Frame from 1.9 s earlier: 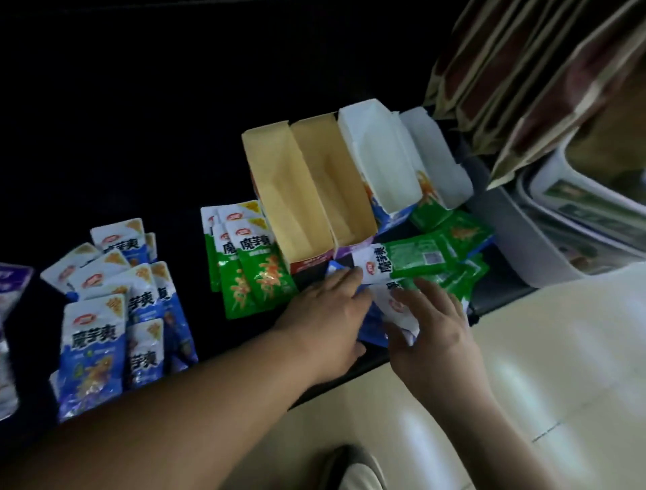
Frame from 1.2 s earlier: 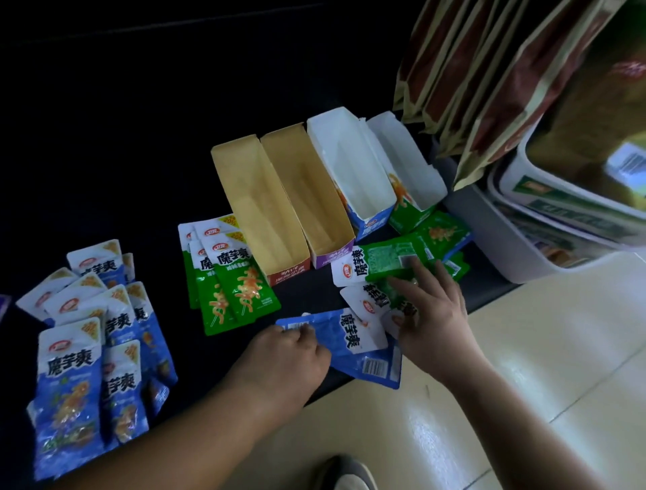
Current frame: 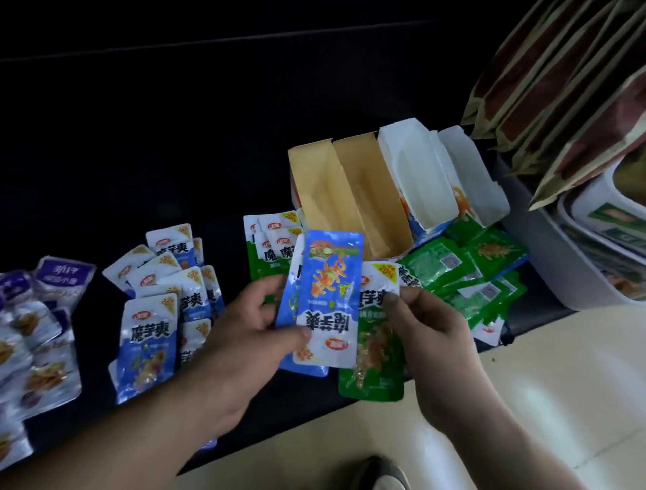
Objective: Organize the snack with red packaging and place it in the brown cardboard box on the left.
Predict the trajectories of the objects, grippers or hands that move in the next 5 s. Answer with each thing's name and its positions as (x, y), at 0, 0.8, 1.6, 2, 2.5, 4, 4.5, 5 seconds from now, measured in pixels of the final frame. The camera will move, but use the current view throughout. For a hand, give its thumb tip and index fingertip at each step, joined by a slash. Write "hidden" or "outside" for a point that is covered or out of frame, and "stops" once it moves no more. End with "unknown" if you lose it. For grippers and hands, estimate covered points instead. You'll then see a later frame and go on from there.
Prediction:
bunch of blue snack packets: (325, 301) (234, 323) (182, 305) (195, 359) (191, 293) (159, 267) stops
green snack packet: (373, 333) (298, 328) hidden hidden (312, 311) stops
bunch of green snack packets: (432, 265) (432, 265) (432, 265) (432, 265) (432, 265) (432, 265) (434, 267) (436, 305)
left hand: (306, 338)/(299, 289) (215, 343)/(204, 306) (133, 316)/(140, 287) (179, 354)/(187, 328) (152, 314)/(153, 295) (318, 306)/(323, 298) (440, 313)/(428, 254) (409, 300)/(428, 262)
right hand: (387, 296)/(383, 311) (301, 304)/(314, 307) (238, 332)/(194, 273) (193, 320)/(161, 327) (150, 295)/(183, 243) (346, 300)/(348, 302) (456, 311)/(471, 289) (480, 325)/(481, 303)

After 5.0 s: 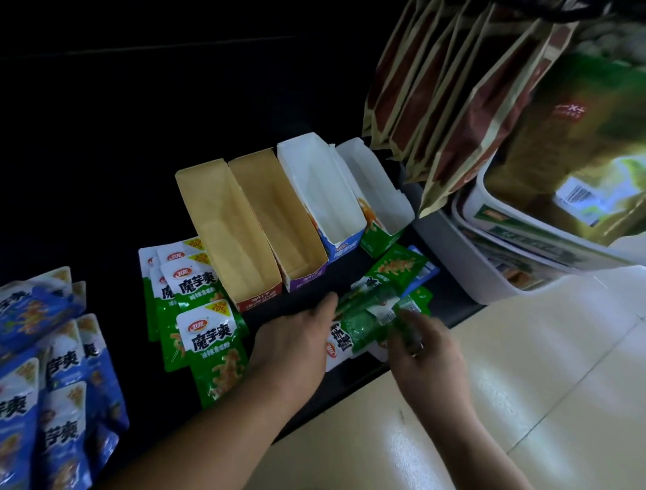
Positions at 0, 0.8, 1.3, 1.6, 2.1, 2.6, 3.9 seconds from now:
bunch of green snack packets: (358, 318) (260, 348) (227, 378) (187, 402) (116, 374) (126, 381) (162, 352)
green snack packet: (397, 268) (378, 284) (229, 316) (204, 336) (215, 352) (218, 342) hidden
left hand: (321, 320)/(337, 278) (232, 363)/(242, 343) (211, 373)/(218, 347) (156, 393)/(171, 359) (84, 396)/(87, 374) (94, 403)/(100, 380) (95, 400)/(82, 354)
right hand: (395, 335)/(395, 312) (381, 309)/(357, 282) (251, 346)/(243, 317) (218, 374)/(200, 336) (216, 361)/(213, 355) (202, 386)/(203, 368) (206, 362)/(209, 344)

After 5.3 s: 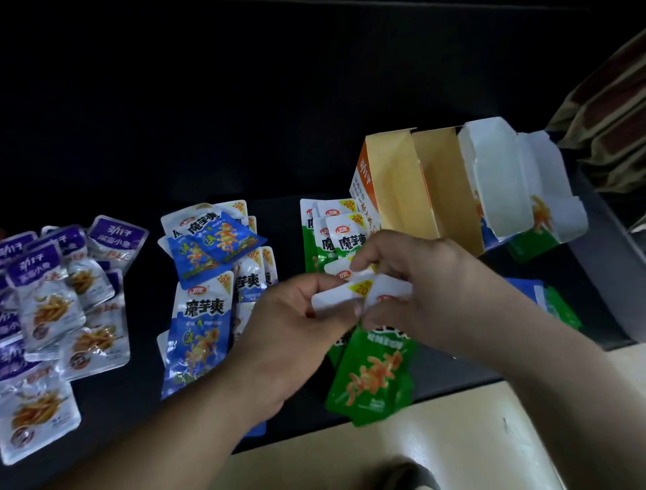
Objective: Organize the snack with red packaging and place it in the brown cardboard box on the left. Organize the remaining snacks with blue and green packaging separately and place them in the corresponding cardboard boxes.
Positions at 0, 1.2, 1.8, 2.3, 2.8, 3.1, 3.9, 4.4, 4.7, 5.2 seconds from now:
bunch of green snack packets: (371, 349) (382, 332) (391, 330) (364, 299) stops
blue snack packet: (527, 293) (527, 293) (527, 293) (527, 296) (549, 345) (558, 349) (317, 328) (203, 350) (202, 353) (200, 344)
bunch of green snack packets: (561, 311) (561, 311) (561, 311) (556, 329) (609, 343) (607, 351) (427, 323) (302, 354) (302, 359) (291, 350)
left hand: (361, 307)/(359, 297) (353, 329)/(347, 293) (360, 391)/(362, 341) (514, 342)/(517, 292) (548, 367)/(539, 324) (541, 368)/(525, 343) (318, 320)/(307, 295) (219, 309)/(206, 276) (210, 361)/(207, 324) (307, 340)/(298, 312)
right hand: (359, 326)/(355, 269) (378, 305)/(391, 292) (396, 320)/(406, 308) (557, 335)/(574, 320) (562, 349)/(563, 350) (567, 356)/(560, 353) (417, 315)/(436, 283) (317, 335)/(327, 311) (316, 343)/(327, 317) (309, 360)/(317, 325)

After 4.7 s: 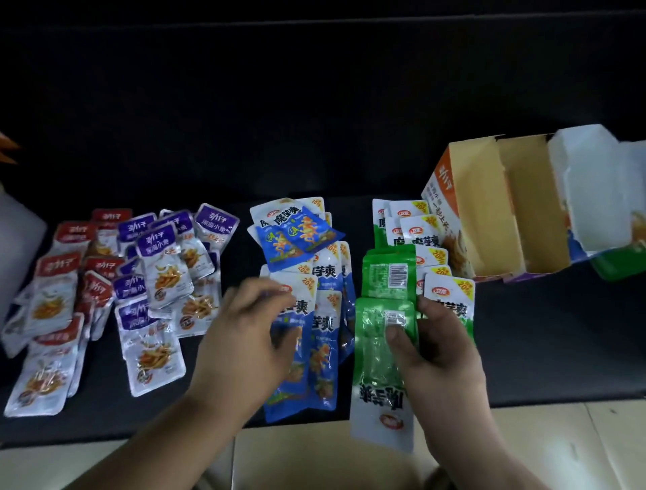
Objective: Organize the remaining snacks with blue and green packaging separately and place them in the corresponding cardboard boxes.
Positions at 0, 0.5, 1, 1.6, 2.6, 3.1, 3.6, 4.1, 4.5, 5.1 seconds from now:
bunch of green snack packets: (386, 343) (381, 333) (424, 342) (424, 346) (437, 324) (431, 327) (412, 334) (431, 339) (399, 303) (406, 312)
left hand: (293, 338)/(292, 305) (390, 328)/(381, 302) (376, 306)/(373, 301) (420, 326)/(419, 290) (410, 314)/(426, 309) (409, 325)/(417, 308) (413, 333)/(424, 311) (434, 353)/(433, 323) (407, 316)/(406, 298) (431, 347)/(429, 322)
right hand: (391, 334)/(404, 310) (390, 346)/(398, 316) (461, 347)/(475, 341) (460, 369)/(466, 357) (484, 349)/(473, 326) (496, 335)/(494, 321) (442, 341)/(435, 318) (453, 352)/(461, 344) (460, 344)/(463, 315) (498, 330)/(500, 311)

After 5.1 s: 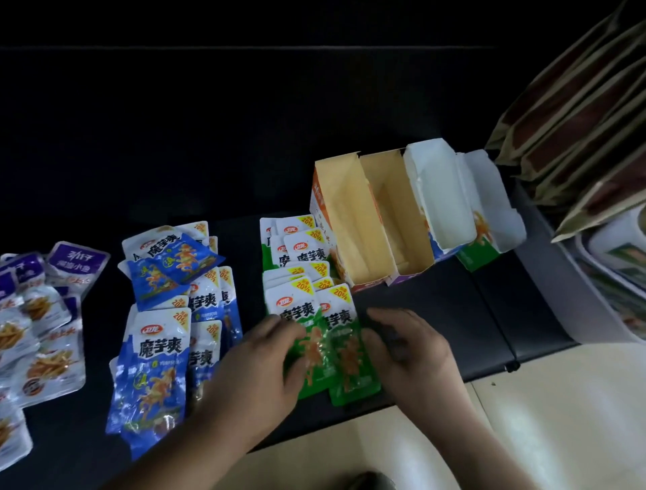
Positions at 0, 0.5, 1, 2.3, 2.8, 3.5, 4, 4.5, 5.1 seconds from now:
bunch of green snack packets: (301, 328) (282, 303) (282, 303) (295, 330) (311, 338) (313, 327) (364, 298) (529, 271) (491, 308)
green and white cardboard box: (491, 207) (501, 208) (539, 289) (481, 318) stops
left hand: (310, 363)/(307, 338) (354, 337)/(364, 313) (399, 394)/(395, 347) (298, 391)/(281, 353) (307, 359)/(285, 338) (316, 336)/(304, 304) (371, 303)/(359, 264) (525, 311)/(524, 269) (488, 299)/(485, 250)
right hand: (366, 337)/(368, 317) (458, 267)/(467, 244) (479, 346)/(483, 316) (344, 405)/(335, 393) (337, 349)/(328, 320) (325, 348)/(321, 288) (378, 323)/(366, 264) (532, 311)/(547, 258) (508, 306)/(549, 251)

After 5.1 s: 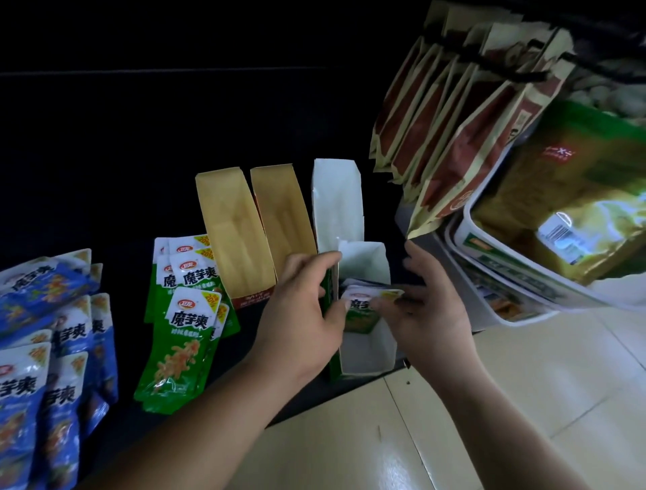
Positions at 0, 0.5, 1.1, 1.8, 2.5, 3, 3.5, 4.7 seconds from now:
bunch of green snack packets: (367, 306) (356, 284) (363, 275) (363, 275) (363, 275) (363, 275) (363, 275) hidden
stack of green snack packets: (187, 315) (187, 315) (187, 315) (186, 314) (178, 335) (185, 350) (142, 347) (398, 242)
left hand: (348, 297)/(342, 250) (337, 306)/(345, 260) (258, 330)/(263, 310) (196, 311)/(154, 283) (198, 337)/(179, 340) (188, 336)/(188, 337) (140, 324)/(142, 313) (381, 266)/(385, 228)
right hand: (375, 302)/(405, 246) (374, 277)/(391, 284) (314, 304)/(322, 295) (215, 352)/(212, 306) (202, 358)/(208, 328) (211, 373)/(212, 334) (191, 382)/(185, 371) (403, 283)/(418, 235)

